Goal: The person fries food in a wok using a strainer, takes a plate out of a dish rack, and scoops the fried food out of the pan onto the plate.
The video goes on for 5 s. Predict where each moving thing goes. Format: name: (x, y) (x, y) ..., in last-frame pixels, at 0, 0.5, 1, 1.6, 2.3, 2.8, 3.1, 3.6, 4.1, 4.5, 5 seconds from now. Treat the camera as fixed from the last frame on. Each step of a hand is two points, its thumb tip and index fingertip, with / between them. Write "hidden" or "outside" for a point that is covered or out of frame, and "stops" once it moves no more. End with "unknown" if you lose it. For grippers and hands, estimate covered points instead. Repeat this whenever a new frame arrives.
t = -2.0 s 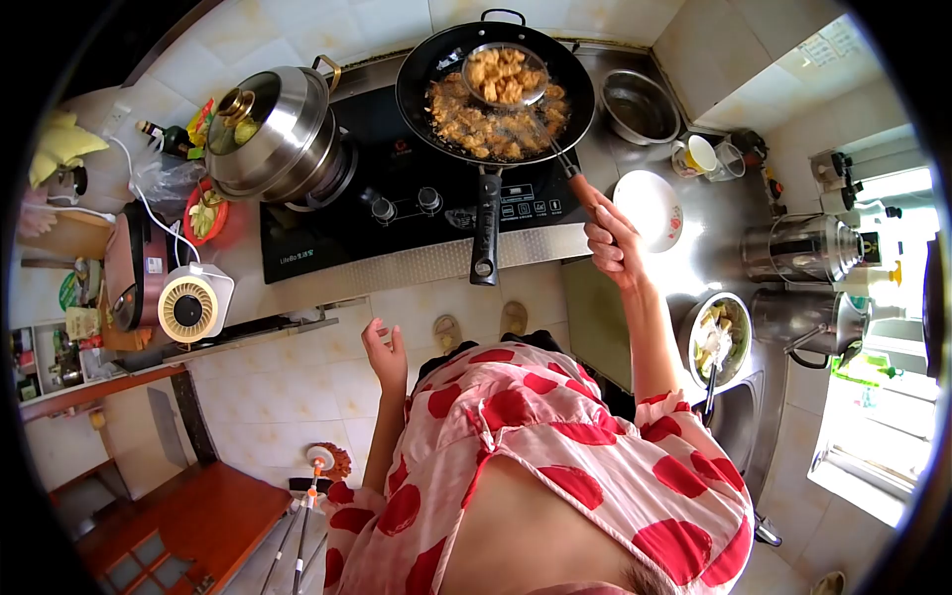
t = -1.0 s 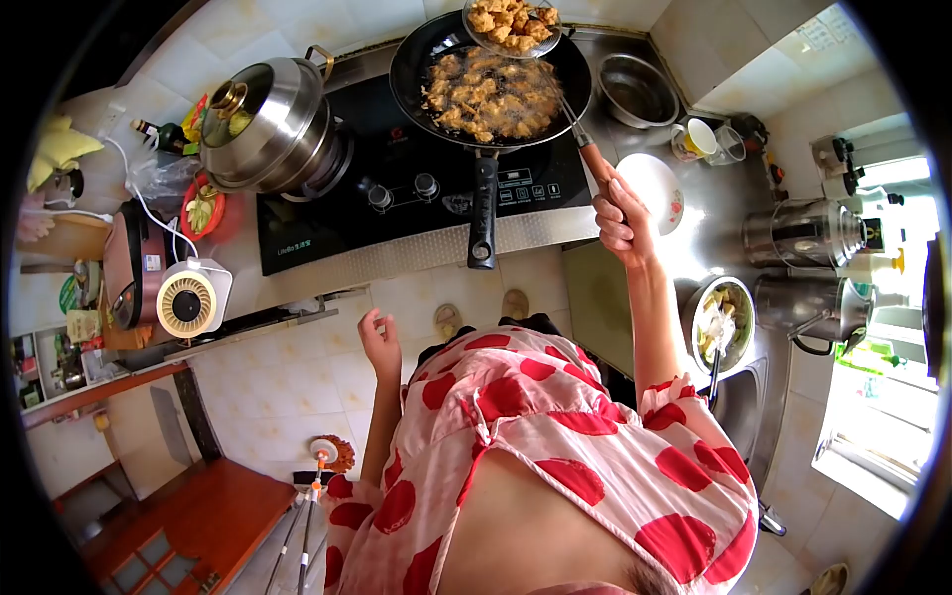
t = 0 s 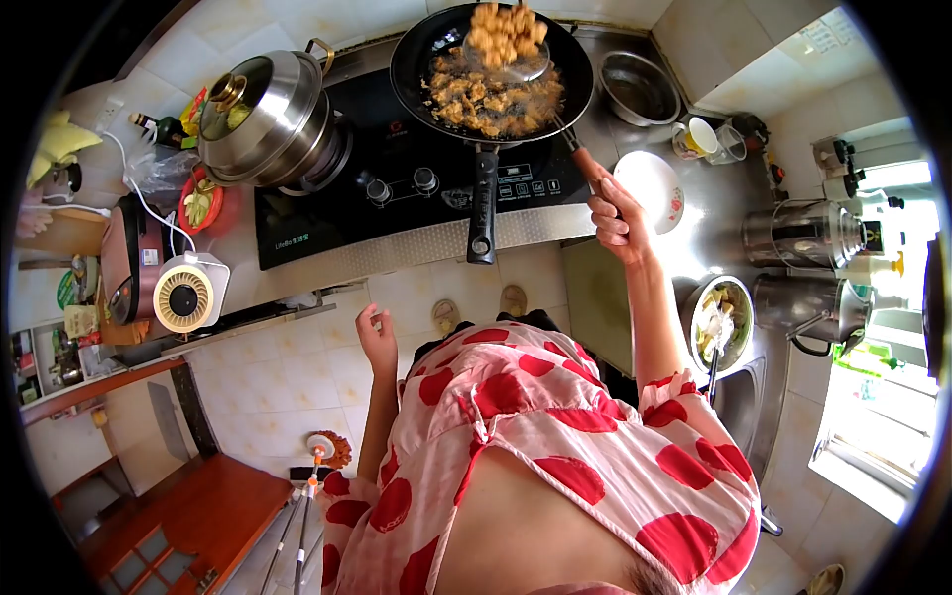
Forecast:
wire mesh strainer with wooden handle: (538, 98) (538, 99) (541, 102) (579, 103) (677, 228) (702, 228) (674, 143) (538, 88) (487, 121) (516, 91) (555, 99)
scoop of golden fried food pieces: (504, 34) (501, 48) (505, 59) (542, 46) (671, 189) (654, 186) stops
scoop of golden fried food pieces: hidden hidden hidden hidden hidden hidden hidden hidden (434, 96) (465, 49) (508, 48)
left hand: (387, 312)/(375, 306) (388, 316)/(377, 310) (386, 317)/(377, 312) (388, 314)/(380, 307) (398, 287)/(392, 281) (401, 286)/(396, 279) (395, 291)/(390, 285) (382, 322)/(376, 316) stops
right hand: (613, 181)/(593, 160) (612, 182)/(592, 161) (614, 181)/(593, 162) (649, 216)/(631, 188) (668, 318)/(682, 299) (683, 322)/(695, 306) (693, 261)/(697, 234) (600, 162)/(595, 139) (580, 168)/(556, 158) (602, 168)/(579, 150) (624, 184)/(605, 161)

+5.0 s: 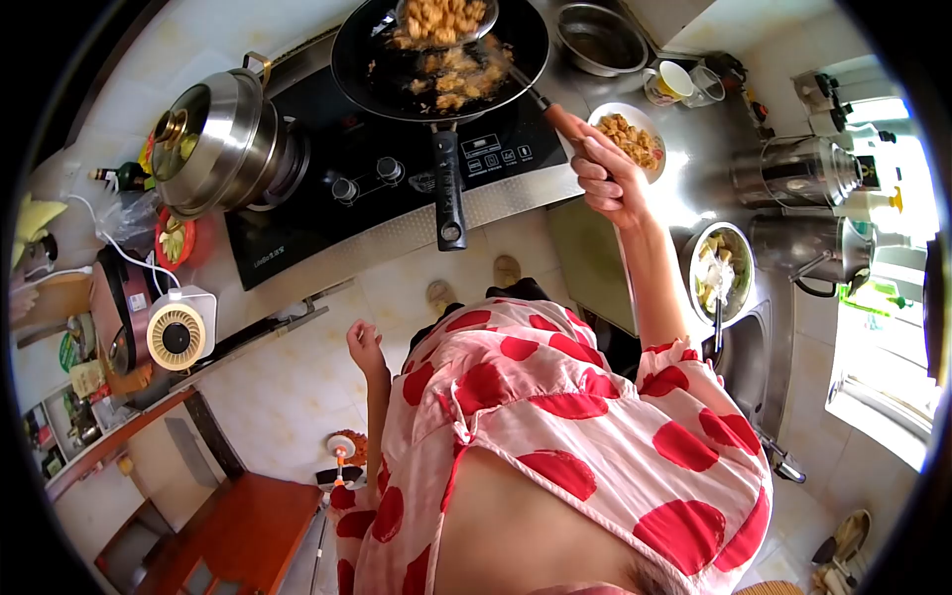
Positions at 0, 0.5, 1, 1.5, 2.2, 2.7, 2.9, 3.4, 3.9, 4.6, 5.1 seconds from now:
wire mesh strainer with wooden handle: (503, 62) (492, 39) (493, 29) (493, 47) (486, 41) (488, 34) (487, 43) (485, 64) (481, 59) (578, 76) (672, 180)
scoop of golden fried food pieces: (442, 18) outside outside (444, 5) (433, 2) outside (436, 8) (442, 30) (431, 20) (522, 21) (650, 143)
left hand: (367, 324)/(361, 320) (369, 326)/(361, 320) (370, 327)/(363, 322) (372, 329)/(364, 324) (369, 327)/(365, 323) (372, 329)/(365, 324) (373, 328)/(365, 322) (373, 329)/(366, 324) (373, 330)/(365, 325) (375, 318)/(368, 312) (378, 302)/(372, 295)
right hand: (593, 142)/(569, 120) (592, 135)/(567, 112) (590, 122)/(563, 100) (585, 132)/(564, 111) (587, 131)/(562, 111) (588, 124)/(563, 104) unknown

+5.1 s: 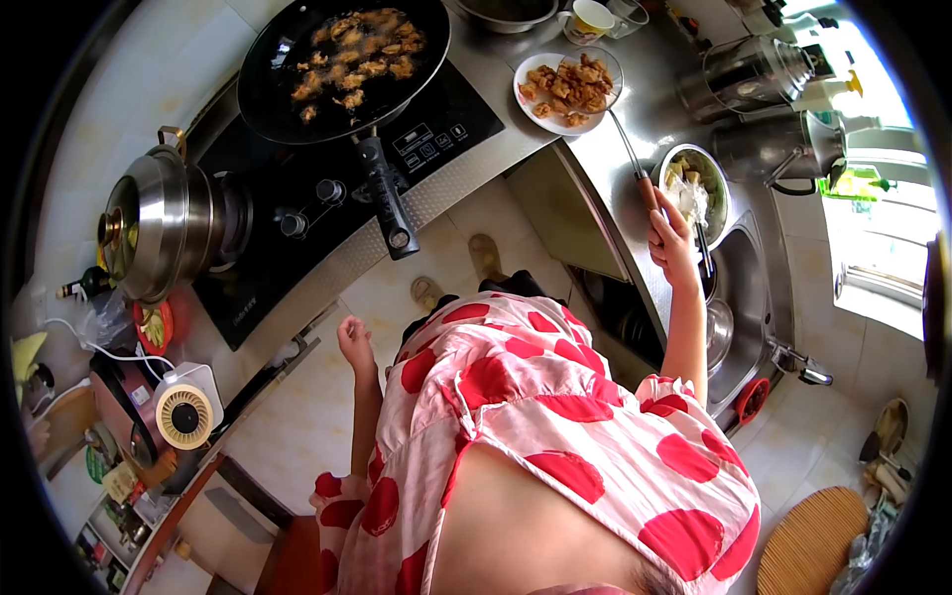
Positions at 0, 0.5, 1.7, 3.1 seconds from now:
wire mesh strainer with wooden handle: (613, 116) (608, 107) (629, 97) (375, 58)
left hand: (359, 321)/(352, 316) (364, 320)/(357, 316) (362, 314)/(355, 310) (369, 359)/(364, 357)
right hand: (656, 214)/(652, 191) (646, 211)/(652, 186) (661, 208)/(668, 182) (470, 95)/(458, 75)

